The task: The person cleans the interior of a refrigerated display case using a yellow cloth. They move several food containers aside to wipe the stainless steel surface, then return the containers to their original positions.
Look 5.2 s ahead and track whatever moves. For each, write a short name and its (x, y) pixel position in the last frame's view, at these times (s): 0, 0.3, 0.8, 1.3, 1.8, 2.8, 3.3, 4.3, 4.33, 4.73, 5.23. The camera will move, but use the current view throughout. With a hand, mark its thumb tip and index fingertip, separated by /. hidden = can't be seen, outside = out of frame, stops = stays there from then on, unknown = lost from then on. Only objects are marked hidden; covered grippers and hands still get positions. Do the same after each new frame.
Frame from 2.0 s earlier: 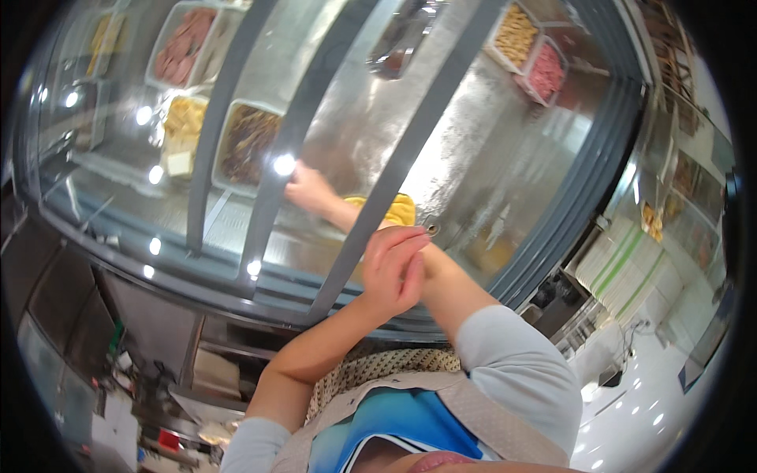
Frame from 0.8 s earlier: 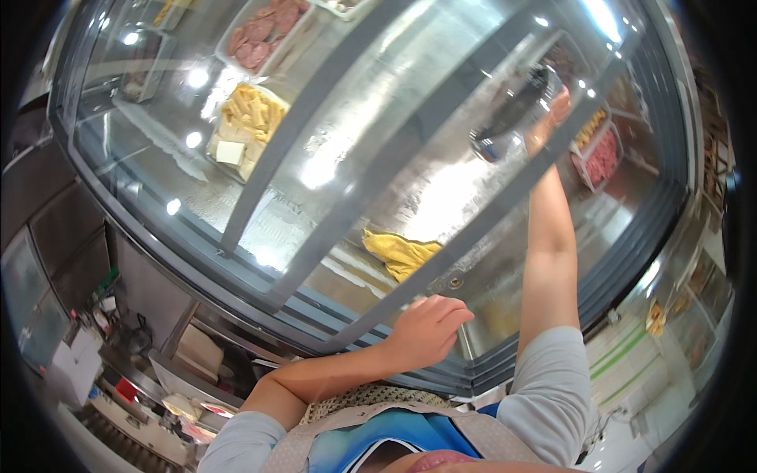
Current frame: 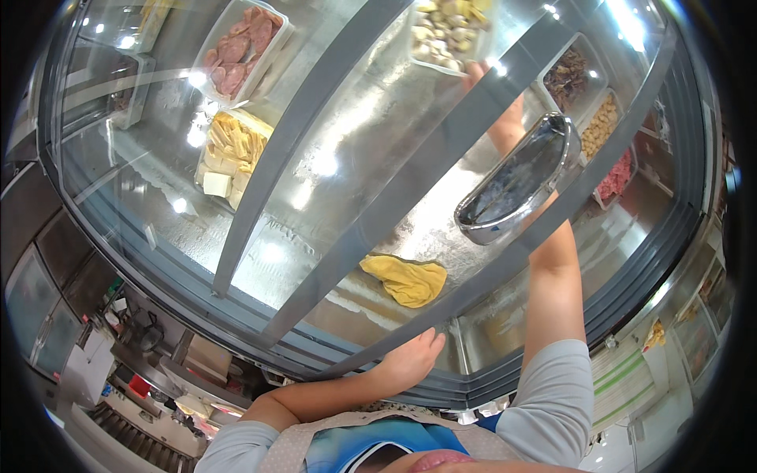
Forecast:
clear tub of white and yellow pieces: (450, 32) (525, 29) (518, 14) stops
clear tub of pink meat slices: (241, 51) (241, 51) (241, 51) (430, 14) outside stops
clear tub of tofu and yellow tofu skin: (234, 157) (234, 157) (234, 157) (234, 157) (234, 157) (463, 250) (464, 409) (295, 427) (295, 427) hidden hidden
yellow cloth: (406, 279) (406, 279) (406, 279) (406, 279) (406, 279) (406, 279) (406, 279) (406, 279) (406, 279) (406, 279) (469, 292)
left hand: (428, 355)/(438, 338) (431, 357)/(440, 340) (420, 365)/(429, 348) (431, 365)/(439, 347) (428, 363)/(435, 347) (424, 356)/(425, 349) (392, 347)/(401, 340) (391, 403)/(399, 398) (393, 403)/(400, 398) (328, 354)/(332, 343) (226, 313)/(235, 279)
right hand: (467, 80)/(472, 74) (525, 71)/(534, 76) (268, 85)/(246, 63) (425, 40)/(440, 10) (319, 99)/(320, 85) (474, 279)/(474, 279) (432, 401)/(431, 402) (284, 410)/(287, 403) (284, 409)/(287, 403) (437, 420)/(439, 417) (431, 255)/(466, 265)

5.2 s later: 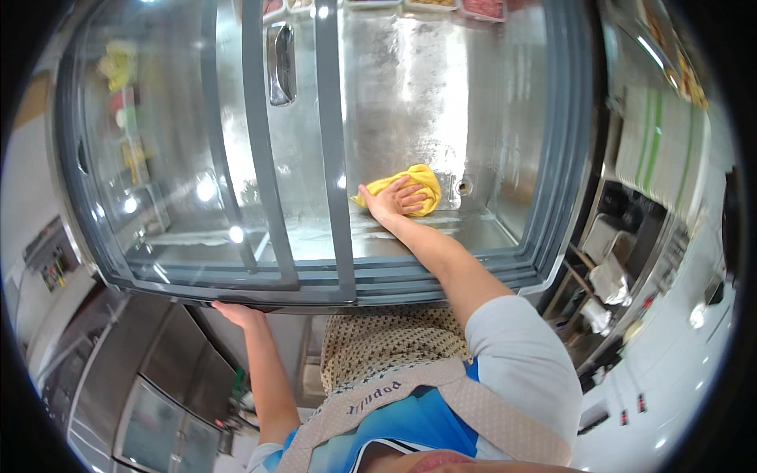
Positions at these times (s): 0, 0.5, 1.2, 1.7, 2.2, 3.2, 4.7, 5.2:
yellow cloth: (405, 192) (381, 39) (294, 101) (256, 98) (441, 174) (342, 156) hidden hidden
sliding glass lid with chrome handle: (154, 136) (154, 136) (154, 136) (154, 136) (154, 136) (154, 136) (256, 82) (379, 97)
left hand: (212, 301)/(220, 283) (222, 323)/(230, 310) (221, 327)/(229, 314) (221, 333)/(230, 319) (219, 328)/(230, 312) (225, 318)/(229, 322) (160, 108)/(143, 117) (244, 83)/(204, 82)
right hand: (364, 187)/(410, 173) (380, 66)/(391, 38) (314, 130)/(304, 115) (250, 117)/(242, 110) (454, 212)/(442, 203) (357, 165)/(343, 152) (406, 296)/(413, 286) (420, 344)/(419, 331)

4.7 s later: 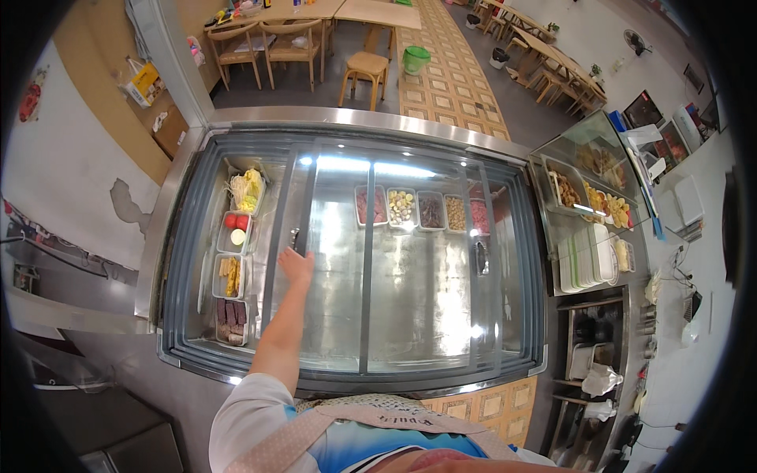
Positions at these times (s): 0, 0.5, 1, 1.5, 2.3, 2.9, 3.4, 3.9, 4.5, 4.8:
yellow cloth: hidden hidden (384, 358) (326, 266) (331, 259) (301, 207) (276, 211) (309, 279) (253, 207) (251, 229)
clear tub of cabbage and enoki mushrooms: (246, 189) (246, 189) (246, 189) (246, 189) (256, 192) (234, 192) (235, 194) (246, 211) (235, 269) (230, 263)
sliding glass lid with chrome handle: (373, 260) (431, 274) (412, 261) stops
grey-framed sliding glass panel: (396, 260) (396, 260) (399, 275) (376, 243) stops
left hand: (308, 252)/(290, 251) (370, 259)/(344, 251) (345, 266)/(347, 262) (235, 239)/(233, 234) (240, 206)/(239, 203) (223, 209)/(222, 206) (224, 212)/(223, 209) (231, 236)/(232, 234) (225, 295)/(224, 291) (218, 292)/(218, 286)
right hand: (438, 401)/(440, 397) (454, 432)/(450, 427) (396, 353)/(383, 344) (325, 271)/(332, 263) (323, 254)/(332, 246) (289, 198)/(298, 190) (269, 220)/(264, 213) (309, 279)/(306, 271) (242, 204)/(247, 192) (244, 238)/(239, 229)

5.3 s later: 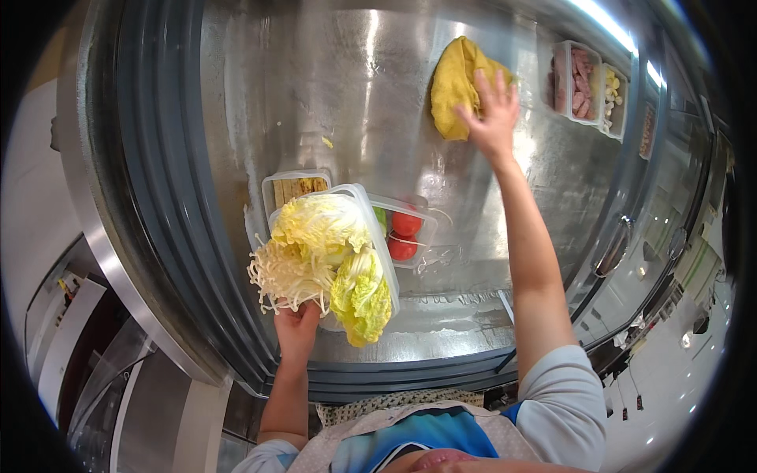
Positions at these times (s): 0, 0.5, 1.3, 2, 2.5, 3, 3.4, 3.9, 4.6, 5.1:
yellow cloth: (466, 86) (302, 75) (504, 120) (486, 61) (505, 185) (506, 184) (506, 185) (503, 192) (506, 185) (507, 186)
clear tub of cabbage and enoki mushrooms: (326, 258) (314, 253) (377, 145) (317, 195) (491, 74) (524, 68) (508, 91) (525, 103) (528, 101) (520, 98)
left hand: (313, 300)/(308, 288) (303, 298)/(296, 284) (347, 201)/(341, 179) (306, 242)/(292, 220) (467, 103)/(455, 87) (515, 75)/(502, 61) (500, 127)/(487, 117) (550, 156)/(561, 151) (519, 100)/(528, 104) (539, 136)/(539, 132)
right hand: (465, 103)/(486, 71) (274, 114)/(276, 77) (466, 124)/(494, 103) (475, 38)/(483, 14) (483, 188)/(500, 172) stops

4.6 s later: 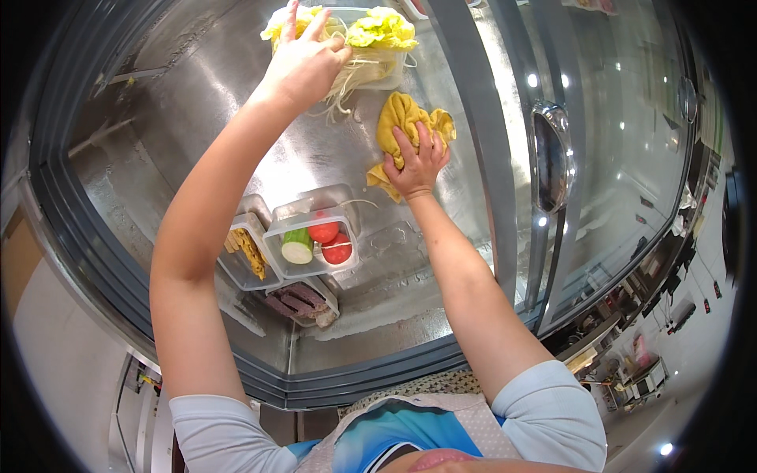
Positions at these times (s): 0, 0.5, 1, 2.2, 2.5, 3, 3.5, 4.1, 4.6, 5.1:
clear tub of cabbage and enoki mushrooms: (343, 50) (335, 53) (347, 53) (343, 52) (352, 65) (357, 21) hidden hidden hidden hidden
clear tub of tomatoes and green gourd: (312, 244) (312, 244) (312, 244) (312, 244) (312, 244) (312, 244) (311, 244) (317, 244) (314, 268) (325, 229)
loose enoki mushroom strand: (337, 245) (337, 245) (337, 245) (337, 245) (337, 245) (337, 245) (337, 245) (337, 237) (313, 242) (318, 209)
left hand: (328, 59)/(348, 51) (389, 73)/(388, 68) (337, 44)/(337, 19) (274, 28)/(276, 29) (293, 79)/(299, 84) (335, 45)/(339, 52) (313, 229)/(311, 213) (283, 241)/(287, 223) (280, 278)/(274, 263) (299, 249)/(291, 238)
right hand: (390, 155)/(396, 131) (390, 156)/(396, 132) (390, 156)/(397, 132) (390, 156)/(396, 131) (391, 156)/(398, 132) (392, 156)/(398, 131) (392, 153)/(398, 130) (376, 180)/(384, 150) (361, 207)/(363, 205) (319, 216)/(324, 209)

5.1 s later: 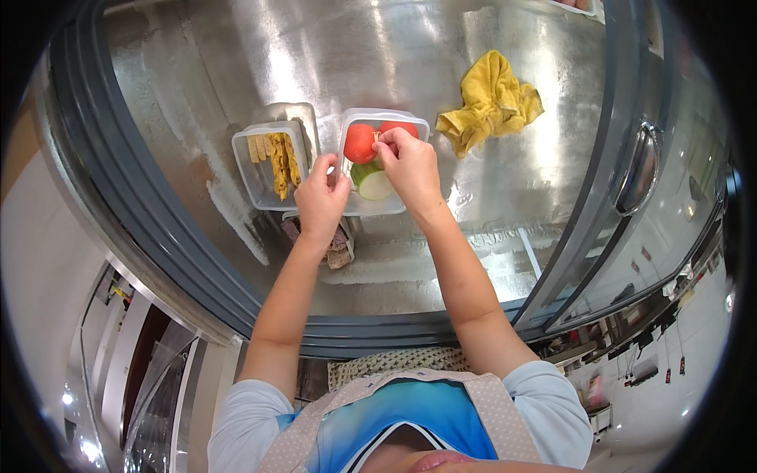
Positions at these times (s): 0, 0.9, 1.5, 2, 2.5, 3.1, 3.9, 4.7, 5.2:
yellow cloth: (491, 103) (491, 103) (495, 96) (449, 33) (355, 126) (237, 68) (527, 145) (423, 105) (277, 150)
clear tub of tomatoes and green gourd: (381, 161) outside stops
clear tub of yellow fried strips: (272, 164) (272, 164) (272, 164) (277, 167) (282, 168) (290, 202) (305, 40) hidden hidden
loose enoki mushroom strand: (377, 138) (417, 159) (314, 230) (286, 242) (292, 252) (300, 272) hidden hidden hidden
left hand: (342, 176)/(336, 162) (410, 92)/(443, 83) (281, 202)/(284, 205) (269, 202)/(267, 198) (275, 218)/(276, 212) (281, 245)/(277, 253) (299, 111)/(296, 104) (307, 247)/(302, 240) (317, 246)/(310, 232)
right hand: (378, 146)/(386, 140) (428, 176)/(429, 170) (493, 103)/(511, 81) (425, 43)/(430, 21) (363, 143)/(348, 123) (233, 92)/(220, 73) (514, 148)/(531, 134) (408, 132)/(400, 108) (292, 172)/(276, 171)

